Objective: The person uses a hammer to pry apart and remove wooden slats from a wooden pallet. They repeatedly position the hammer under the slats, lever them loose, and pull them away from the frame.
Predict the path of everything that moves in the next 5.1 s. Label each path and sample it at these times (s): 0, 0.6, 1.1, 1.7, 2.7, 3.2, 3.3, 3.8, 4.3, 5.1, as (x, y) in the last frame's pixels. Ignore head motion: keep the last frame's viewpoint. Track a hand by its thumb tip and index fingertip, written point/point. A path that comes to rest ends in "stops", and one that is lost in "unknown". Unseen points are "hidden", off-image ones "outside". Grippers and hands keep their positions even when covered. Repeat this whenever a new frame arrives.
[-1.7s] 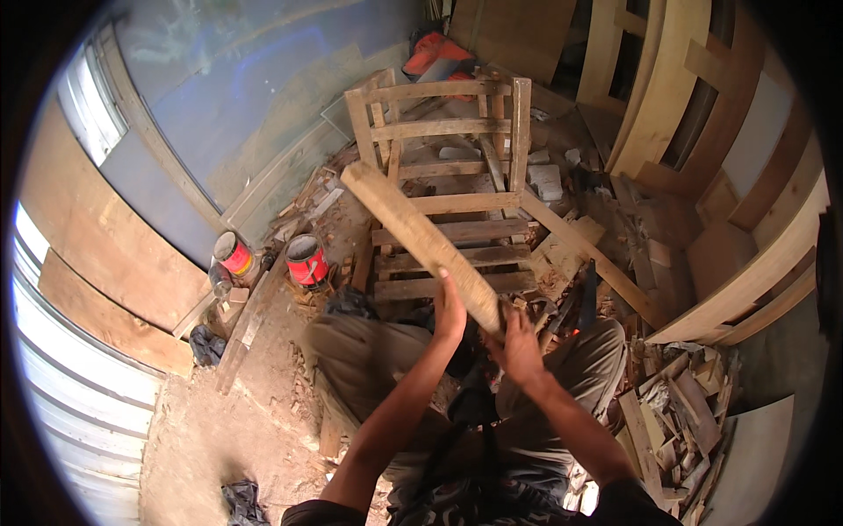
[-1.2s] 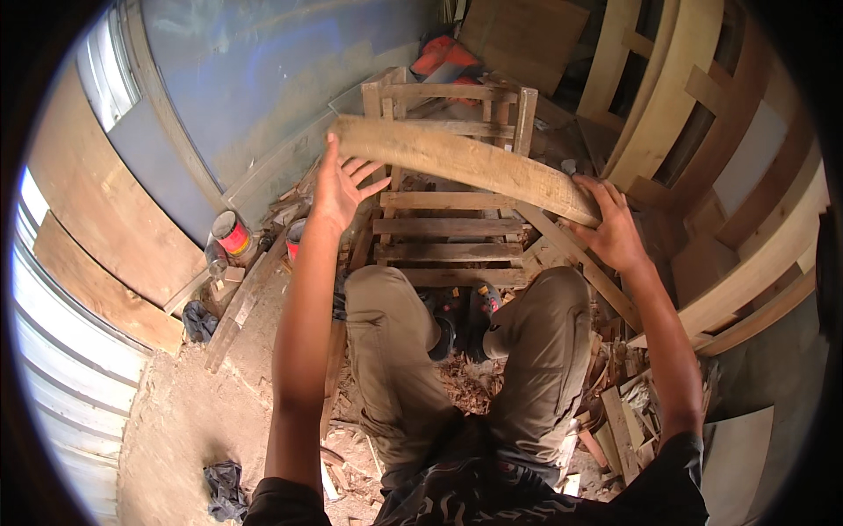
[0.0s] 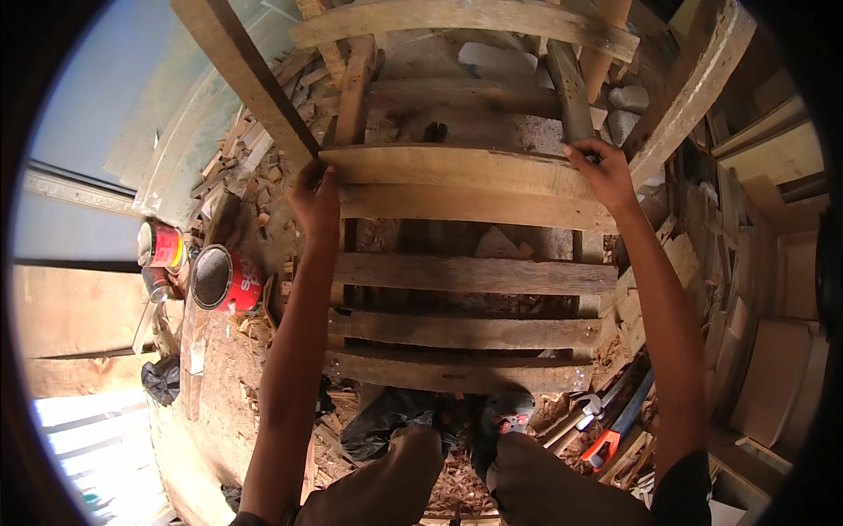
light wooden slat: (454, 168) (456, 227) (454, 215) (459, 173) (476, 163) (465, 165) (468, 159) (468, 152) (469, 149) (474, 148)
left hand: (329, 167)/(321, 162) (322, 228)/(316, 229) (325, 214)/(302, 201) (338, 174)/(315, 159) (338, 180)/(315, 169) (333, 170)/(323, 164) (332, 164)/(319, 157) (353, 157)/(327, 150) (352, 158)/(318, 153) (347, 160)/(317, 152)
right hand: (564, 151)/(568, 148) (564, 257)/(566, 239) (590, 223)/(584, 197) (583, 195)/(592, 167) (567, 204)/(587, 188) (574, 195)/(606, 182) (576, 193)/(607, 181) (564, 192)/(598, 168) stops

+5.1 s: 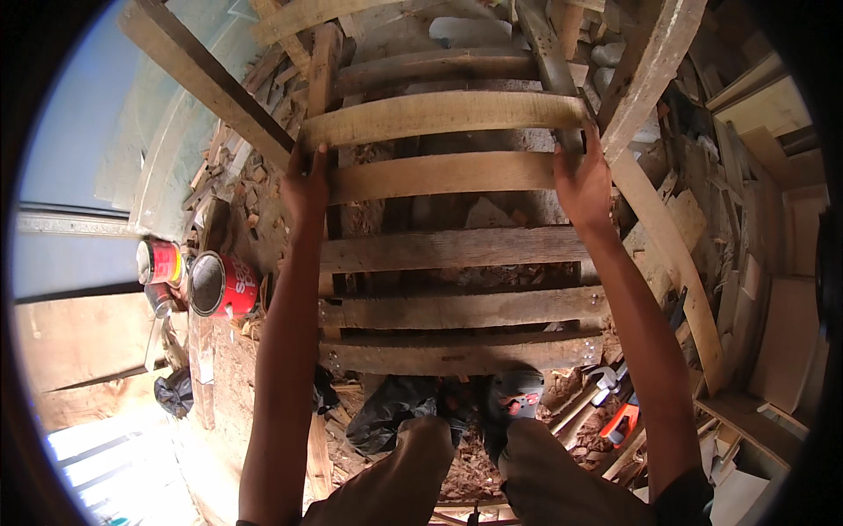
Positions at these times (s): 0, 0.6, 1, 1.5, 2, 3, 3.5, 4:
light wooden slat: (444, 113) (432, 113) (426, 114) (436, 114) (445, 119) stops
left hand: (324, 147)/(295, 143) (313, 152)/(293, 151) (338, 161)/(304, 140) (362, 151)/(332, 120) (403, 218)/(372, 179) (384, 404)/(383, 397) (391, 385)/(389, 377) (439, 356)/(440, 350)
right hand: (554, 148)/(582, 120) (506, 129)/(516, 87) (523, 131)/(530, 91) (520, 132)/(528, 91) (526, 206)/(538, 167) (419, 402)/(419, 395) (476, 355)/(477, 350) (612, 340)/(616, 338)

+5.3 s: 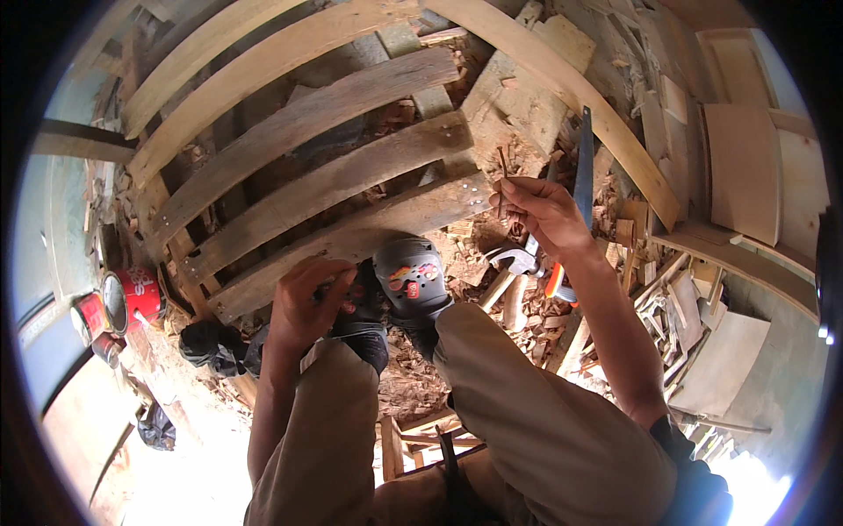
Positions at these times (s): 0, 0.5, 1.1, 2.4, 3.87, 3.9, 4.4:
light wooden slat: (217, 37) (217, 37) (217, 37) (237, 63) (238, 60) stops
long rusty nail: (502, 181) (393, 184) (358, 166) hidden hidden hidden hidden
left hand: (349, 277)/(347, 266) (391, 235)/(396, 232) (315, 169)/(317, 165) (251, 21)/(247, 38) (253, 15)/(249, 31) (254, 15)/(250, 31) (264, 17)/(255, 28)
right hand: (509, 185)/(493, 186) (396, 188)/(383, 187) (398, 169)/(370, 152) (355, 13)/(353, 19) outside (353, 1)/(350, 2) (364, 1)/(371, 8)

